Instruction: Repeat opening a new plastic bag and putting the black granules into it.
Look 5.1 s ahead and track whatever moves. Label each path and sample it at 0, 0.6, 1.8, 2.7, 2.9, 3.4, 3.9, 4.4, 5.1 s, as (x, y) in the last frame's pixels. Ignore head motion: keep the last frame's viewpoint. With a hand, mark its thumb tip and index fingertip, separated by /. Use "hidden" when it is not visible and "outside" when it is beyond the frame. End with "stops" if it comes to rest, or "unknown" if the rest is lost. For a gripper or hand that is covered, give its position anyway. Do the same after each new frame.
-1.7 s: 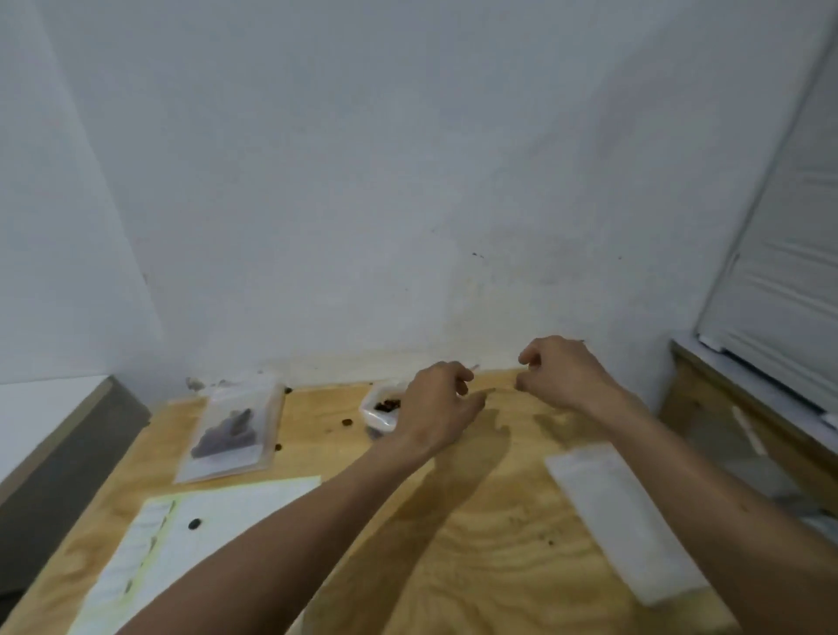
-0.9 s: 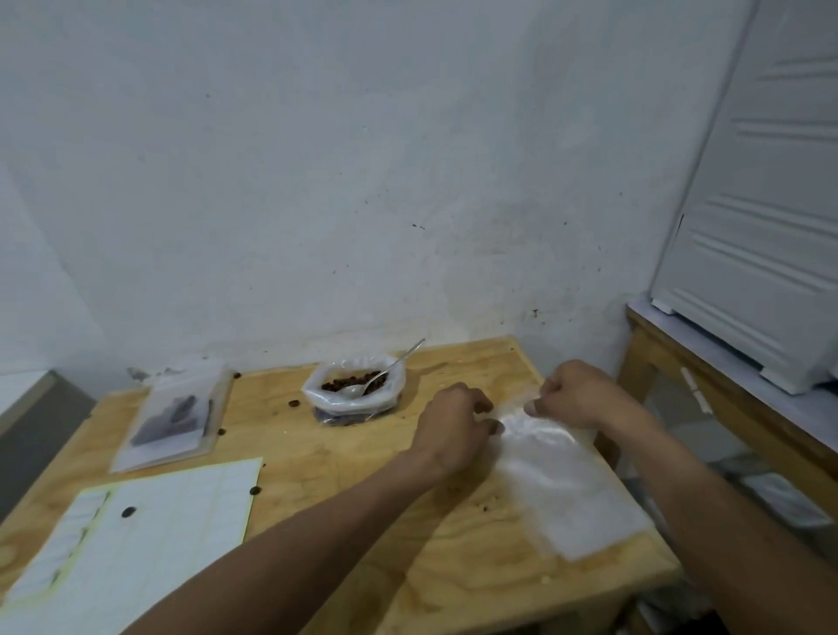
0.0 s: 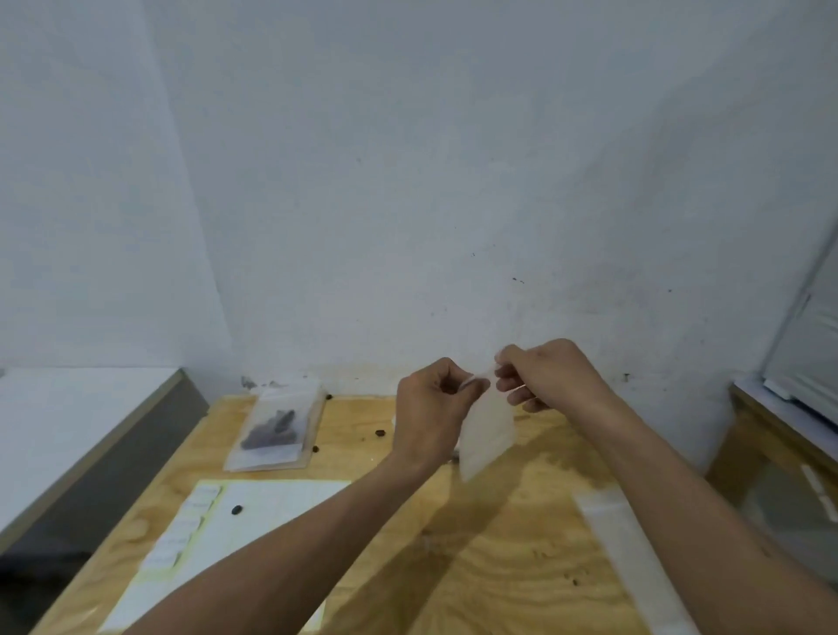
translucent zip bag: (486, 429) (430, 395) (376, 391) (370, 397) (347, 428) (351, 424) (362, 414) (370, 405) (360, 428)
metal spoon: (455, 423) (455, 423) (455, 423) (455, 423) (455, 423) (455, 423) (455, 423) (456, 406) (476, 416)
left hand: (485, 383)/(468, 400) (398, 356)/(400, 372) (392, 422)/(382, 345) (413, 425)/(391, 348) (417, 420)/(393, 348) (415, 418)/(399, 367) (407, 419)/(380, 360) (409, 418)/(380, 368) (404, 451)/(386, 392)
right hand: (497, 356)/(497, 379) (406, 323)/(414, 356) (430, 377)/(409, 376) (400, 377)/(408, 387) (398, 365)/(386, 379) (387, 373)/(381, 368) (462, 398)/(455, 380) (470, 394)/(493, 402) (497, 389)/(503, 416)

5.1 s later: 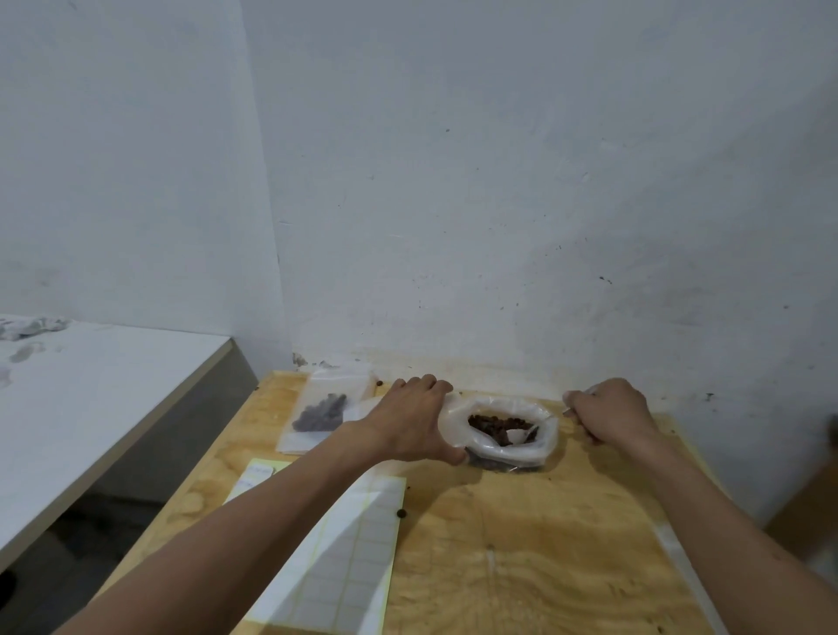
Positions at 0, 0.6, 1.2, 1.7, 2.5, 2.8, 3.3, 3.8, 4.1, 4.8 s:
translucent zip bag: (426, 426) (394, 431) (400, 436) (405, 457) (398, 431) (383, 422) (392, 437) (436, 432) (407, 435) (377, 407)
metal spoon: (543, 423) (529, 396) (503, 347) (535, 411) (517, 372) (483, 350) (527, 392) (542, 422) (540, 420) (484, 341)
left hand: (469, 454)/(449, 387) (455, 424)/(433, 365) (473, 421)/(444, 363) (471, 466)/(455, 402) (460, 425)/(438, 363) (451, 407)/(429, 360) (470, 421)/(439, 388) (504, 397)/(472, 389) (480, 417)/(451, 390) (442, 377)/(413, 368)
right hand: (572, 397)/(577, 427) (563, 384)/(561, 402) (529, 313)/(535, 348) (559, 388)/(555, 416) (556, 361)/(552, 374) (514, 326)/(511, 350) (556, 359)/(561, 390) (568, 414)/(566, 443) (571, 411)/(560, 431) (531, 326)/(521, 348)

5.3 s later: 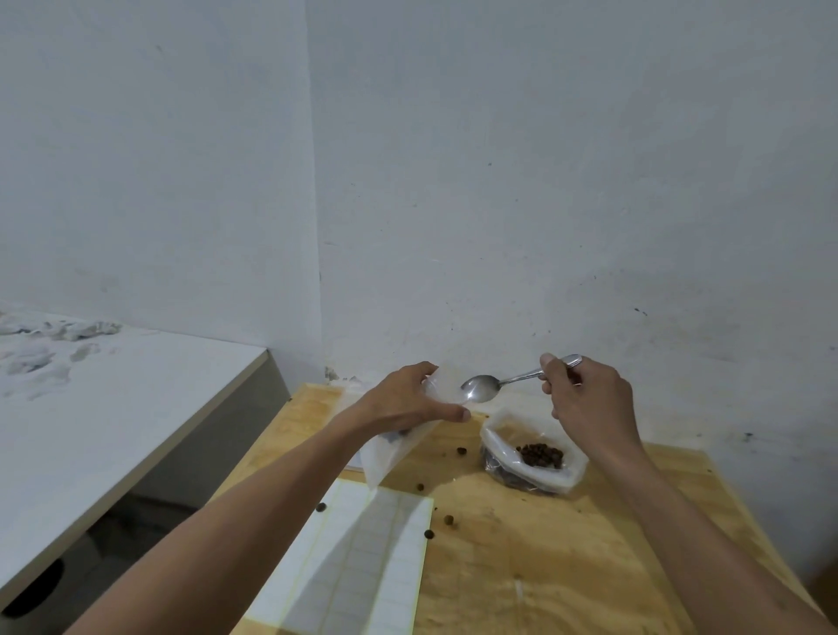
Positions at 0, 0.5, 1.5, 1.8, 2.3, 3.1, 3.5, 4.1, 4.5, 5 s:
translucent zip bag: (399, 435) (426, 423) (474, 426) (468, 437) (446, 432) (433, 389) (381, 401) (354, 418) (359, 417) (371, 424)
metal spoon: (520, 377) (567, 435) (566, 458) stops
left hand: (471, 411)/(449, 385) (481, 382)/(458, 368) (464, 355)/(463, 361) (468, 362)/(465, 371) (447, 353)/(439, 371) (412, 363)/(400, 371) (363, 392)/(353, 387) (343, 421)/(318, 421) (350, 415)/(332, 411) (377, 383)/(364, 366)
right hand: (550, 354)/(542, 383) (595, 414)/(592, 446) (489, 400)/(496, 385) (490, 380)/(497, 368) (464, 370)/(468, 389) (456, 390)/(454, 387) (398, 408)/(422, 386) (357, 425)/(380, 434) (367, 418)/(383, 431) (424, 389)/(445, 385)

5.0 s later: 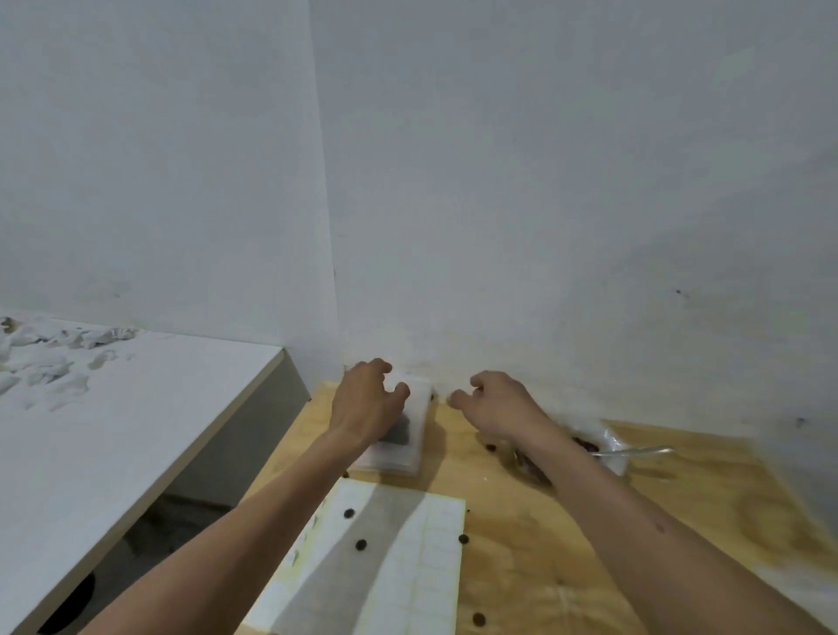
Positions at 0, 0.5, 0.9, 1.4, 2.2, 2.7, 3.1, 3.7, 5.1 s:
translucent zip bag: (799, 592) (799, 592) outside outside (650, 515) (563, 455) (529, 462) (480, 450) (494, 450)
metal spoon: (622, 453) (622, 453) (622, 453) (622, 453) (622, 453) (622, 453) (622, 453) (622, 453) (602, 455)
left hand: (401, 383)/(386, 365) (681, 491)/(667, 468) outside/(747, 580) outside/(762, 545) (604, 372)/(606, 410) (500, 381)/(494, 404) (482, 378)/(475, 386) (508, 329)/(500, 354) (540, 444)/(506, 379)
right hand: (451, 388)/(473, 382) (754, 513)/(752, 502) outside/(805, 569) (831, 566)/(818, 566) (627, 414)/(630, 410) (512, 376)/(514, 375) (514, 389)/(513, 395) (504, 394)/(512, 401) (612, 431)/(644, 444)

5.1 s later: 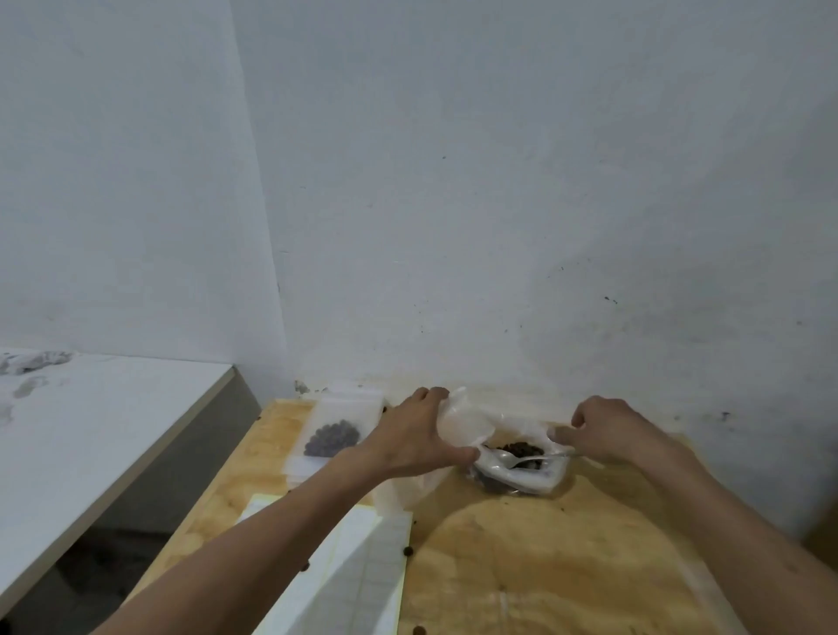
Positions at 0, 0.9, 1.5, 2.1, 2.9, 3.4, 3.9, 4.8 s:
translucent zip bag: (432, 458) (472, 450) (427, 456) (423, 467) (460, 452) (426, 452) (419, 458) (478, 450)
metal spoon: (543, 457) (551, 437) (556, 422) (525, 371) (555, 456) (544, 400) (510, 366) (552, 445)
open plastic bag of black granules with rolled rim: (521, 461) (540, 467) (512, 454) (512, 454) (525, 462) (499, 445) (499, 445) (528, 462)
left hand: (479, 450)/(449, 388) (532, 431)/(509, 413) (488, 432)/(456, 391) (484, 450)/(458, 407) (512, 425)/(494, 417) (480, 416)/(459, 394) (485, 432)/(450, 404) (524, 421)/(506, 409)
right hand: (550, 433)/(581, 444) (591, 430)/(599, 460) (596, 410)/(593, 429) (551, 339)/(556, 372) (580, 445)/(577, 466) (589, 389)/(583, 404) (537, 335)/(539, 367) (576, 432)/(580, 464)

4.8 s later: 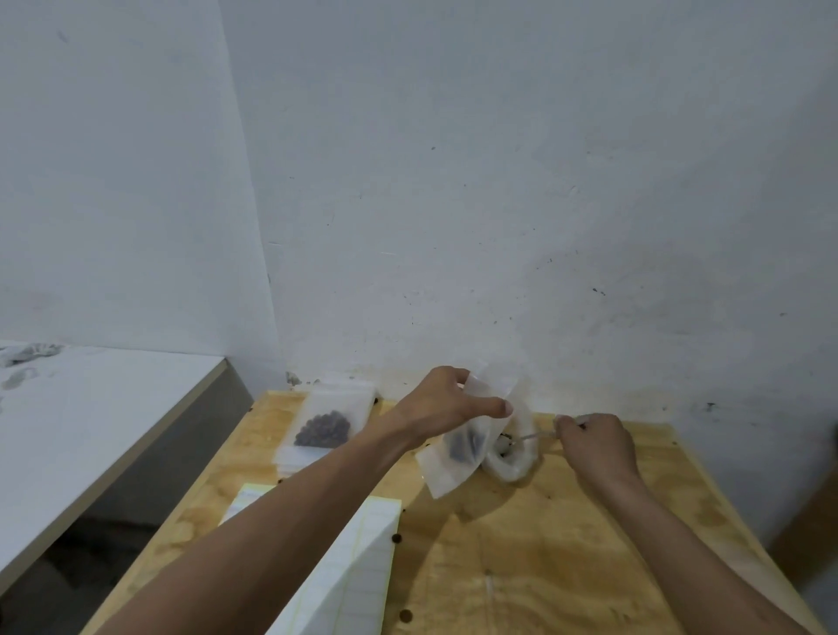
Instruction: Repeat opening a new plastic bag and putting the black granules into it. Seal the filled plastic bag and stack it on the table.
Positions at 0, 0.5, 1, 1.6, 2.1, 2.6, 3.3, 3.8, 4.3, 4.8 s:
translucent zip bag: (465, 439) (422, 424) (375, 442) (348, 450) (386, 420) (440, 407) (437, 446) (415, 450) (396, 420) (364, 407)
metal spoon: (540, 435) (533, 417) (501, 367) (466, 370) (516, 416) (520, 434) (527, 459) stops
open plastic bag of black granules with rolled rim: (511, 448) (487, 430) (481, 438) stops
left hand: (510, 410)/(494, 399) (465, 382)/(444, 371) (432, 408)/(401, 404) (403, 418)/(380, 411) (425, 370)/(398, 363) (468, 342)/(426, 340) (442, 360)/(443, 373) (413, 363)/(414, 379) (381, 339)/(383, 351) (332, 407)/(330, 401)
right hand: (562, 422)/(566, 453) (570, 409)/(563, 427) (540, 355)/(534, 372) (496, 348)/(490, 376) (544, 396)/(541, 425) (440, 416)/(448, 392) (457, 376)/(461, 377) (437, 381)/(445, 404) (438, 360)/(447, 374) (392, 414)/(395, 425)

